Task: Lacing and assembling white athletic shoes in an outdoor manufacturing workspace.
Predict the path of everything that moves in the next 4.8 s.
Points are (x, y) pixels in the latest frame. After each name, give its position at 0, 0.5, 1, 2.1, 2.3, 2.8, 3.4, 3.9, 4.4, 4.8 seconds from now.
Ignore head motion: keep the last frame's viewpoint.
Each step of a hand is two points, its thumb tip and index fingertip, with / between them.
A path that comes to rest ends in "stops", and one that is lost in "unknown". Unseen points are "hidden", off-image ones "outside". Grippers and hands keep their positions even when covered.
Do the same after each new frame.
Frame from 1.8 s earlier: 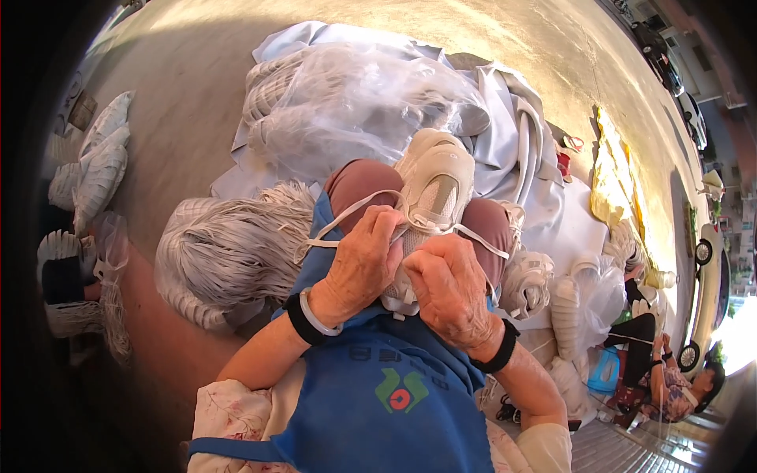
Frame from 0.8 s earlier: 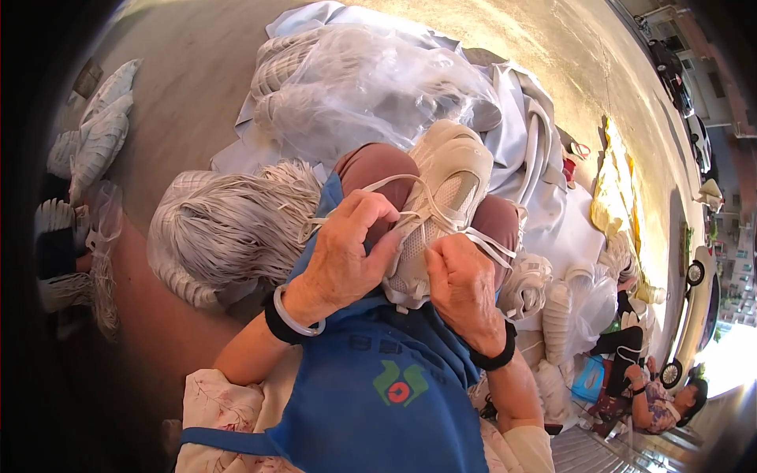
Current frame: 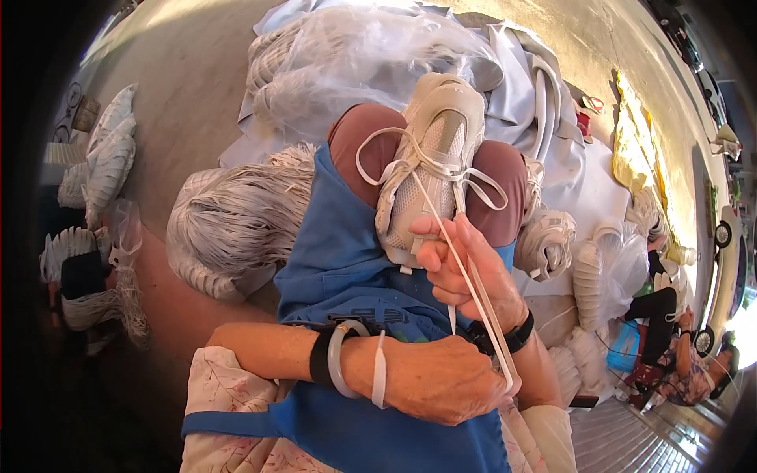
flat white shoelace: (432, 189) (443, 238) (431, 233) (431, 227) (430, 232) (432, 219) (434, 216) (414, 209) (426, 214) (416, 206)
left hand: (488, 397)/(480, 385) (436, 210)/(467, 244) (452, 278)/(440, 313) (455, 324)/(437, 336) (450, 325)/(429, 333) (408, 177)/(413, 161) (405, 171)/(401, 172) (404, 168)/(402, 168) (413, 179)/(412, 182) (411, 215)/(406, 237)
right hand: (459, 220)/(421, 231) (477, 424)/(451, 423) (473, 247)/(475, 230) (439, 227)/(420, 236) (430, 240)/(407, 236) (448, 242)/(430, 246) (465, 245)/(449, 253) (384, 272)/(395, 272) (436, 281)/(445, 282) (397, 291)/(399, 276)

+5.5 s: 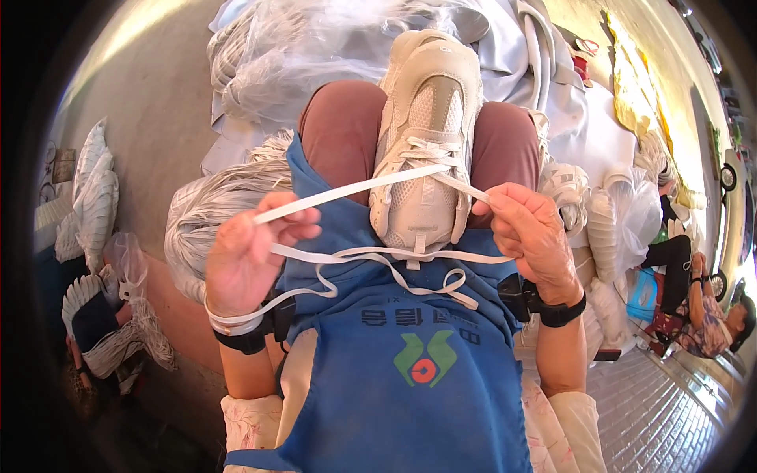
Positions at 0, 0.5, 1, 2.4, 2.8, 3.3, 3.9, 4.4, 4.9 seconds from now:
flat white shoelace: (412, 180) (415, 179) (420, 175) (420, 159) stops
left hand: (238, 224)/(274, 259) (96, 267)/(96, 265) (79, 277)/(79, 260) (366, 174)/(369, 166) (369, 163)/(369, 167) (377, 158)/(372, 163) (388, 162)/(381, 162) (381, 190)/(384, 151) (368, 180)/(391, 160)
right hand: (496, 194)/(478, 206) (567, 171)/(557, 170) (586, 152)/(582, 152) (473, 202)/(476, 170) (506, 178)/(507, 174) (488, 240)/(489, 222) (513, 221)/(515, 209) (494, 225)/(490, 211) (480, 192)/(478, 183)

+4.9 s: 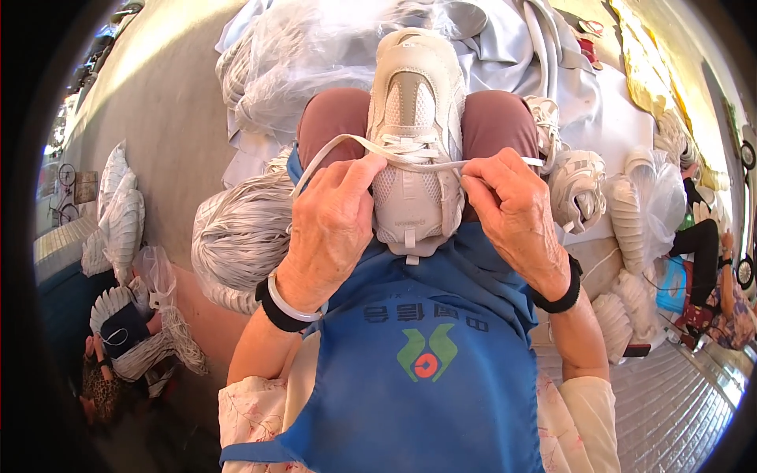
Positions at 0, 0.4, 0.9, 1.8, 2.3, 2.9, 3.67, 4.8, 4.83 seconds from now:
white athletic shoe: (415, 142) (417, 140) (413, 137) (406, 127) (408, 121) (413, 121) (413, 139) stops
flat white shoelace: (410, 160) (416, 159) (404, 152) (398, 149) (401, 143) (407, 150) (403, 184) (423, 213) (422, 217)
left hand: (359, 180)/(378, 159) (374, 175)/(387, 162) (431, 191)/(426, 175) (416, 180)/(413, 165) (419, 171)/(414, 161) (425, 180)/(421, 176) (376, 223)/(408, 257) (397, 317)/(413, 308) (370, 272)/(397, 274)
right hand: (473, 182)/(470, 173) (472, 178)/(471, 172) (462, 167)/(463, 164) (448, 164)/(451, 158) (439, 204)/(447, 168) (456, 203)/(453, 160) (493, 451)/(468, 444) (427, 248)/(416, 272) (422, 258)/(414, 282)

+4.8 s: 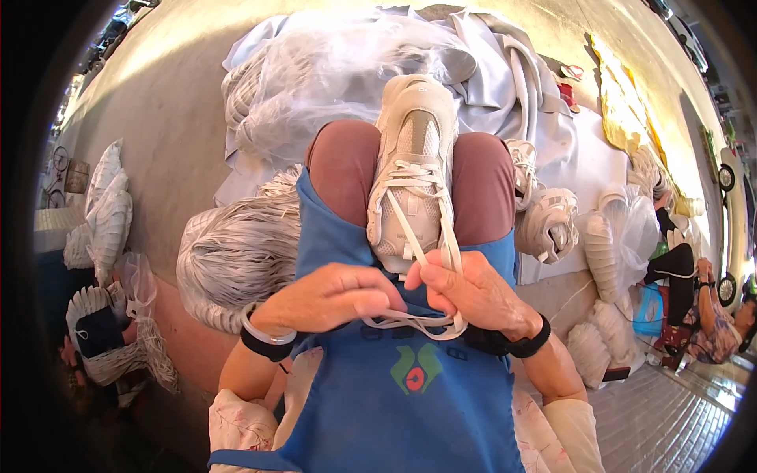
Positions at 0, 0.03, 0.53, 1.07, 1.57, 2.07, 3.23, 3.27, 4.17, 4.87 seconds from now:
flat white shoelace: (419, 234) (418, 237) (407, 227) (416, 222) (414, 213) (420, 213) (404, 203) stops
left hand: (393, 325)/(405, 322) (372, 282)/(392, 289) (408, 228)/(399, 228) (415, 236)/(414, 238) (397, 235)/(387, 258) (494, 268)/(481, 302) (234, 220)/(233, 265) (229, 218)/(229, 262) (91, 261)/(91, 250) (358, 221)/(364, 225)
right hand: (421, 263)/(410, 287) (417, 272)/(408, 296) (387, 323)/(389, 317) (450, 206)/(449, 190) (446, 190)/(445, 197) (463, 226)/(450, 247) (483, 221)/(474, 240) (487, 218)/(478, 237) (557, 194)/(552, 192) (472, 231)/(467, 217)

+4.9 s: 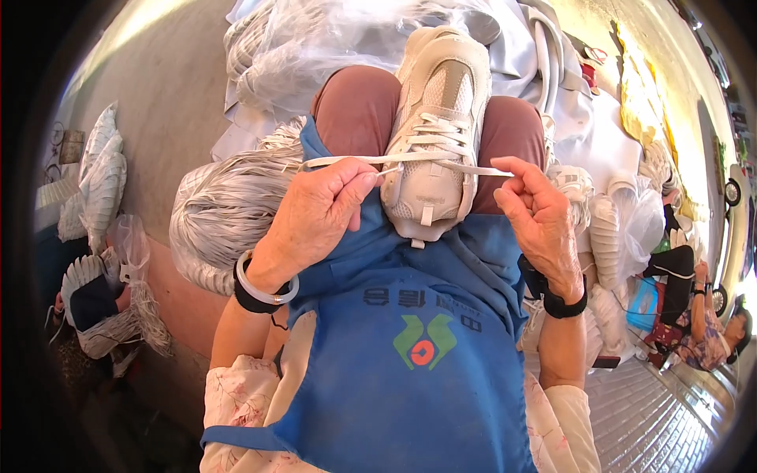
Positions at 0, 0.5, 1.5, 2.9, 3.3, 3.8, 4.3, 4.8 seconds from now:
left hand: (372, 178)/(378, 182) (376, 150)/(379, 153) (391, 146)/(385, 150) (384, 165)/(403, 150) (406, 162)/(419, 152) (411, 209)/(424, 197) (396, 192)/(410, 178) (404, 197)/(416, 189)
right hand: (497, 200)/(492, 184) (499, 160)/(497, 158) (494, 174)/(486, 164) (447, 208)/(484, 153) (467, 189)/(474, 157) (469, 197)/(470, 165) (467, 186)/(471, 172) (420, 280)/(426, 270)

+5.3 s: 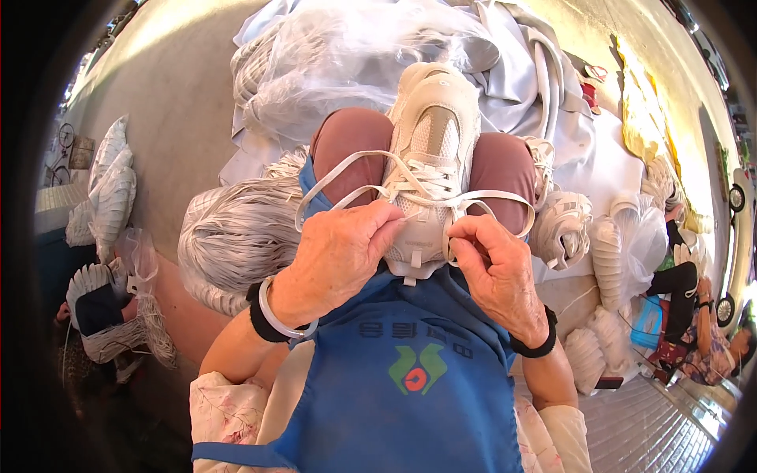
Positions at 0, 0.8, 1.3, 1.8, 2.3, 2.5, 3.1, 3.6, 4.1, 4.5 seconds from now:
left hand: (398, 228)/(396, 222) (394, 209)/(389, 209) (395, 216)/(394, 209) (405, 215)/(405, 209) (429, 241)/(441, 227) (448, 262)/(454, 256) (478, 340)/(492, 331) (388, 267)/(411, 263) (407, 212)/(404, 206) (406, 212)/(402, 205)
right hand: (453, 246)/(451, 238) (436, 224)/(440, 218) (439, 223)/(442, 214) (440, 222)/(445, 204) (484, 246)/(484, 247) (493, 263)/(492, 254) (485, 231)/(470, 210) (472, 226)/(466, 210) (446, 222)/(446, 215) (441, 220)/(440, 212)

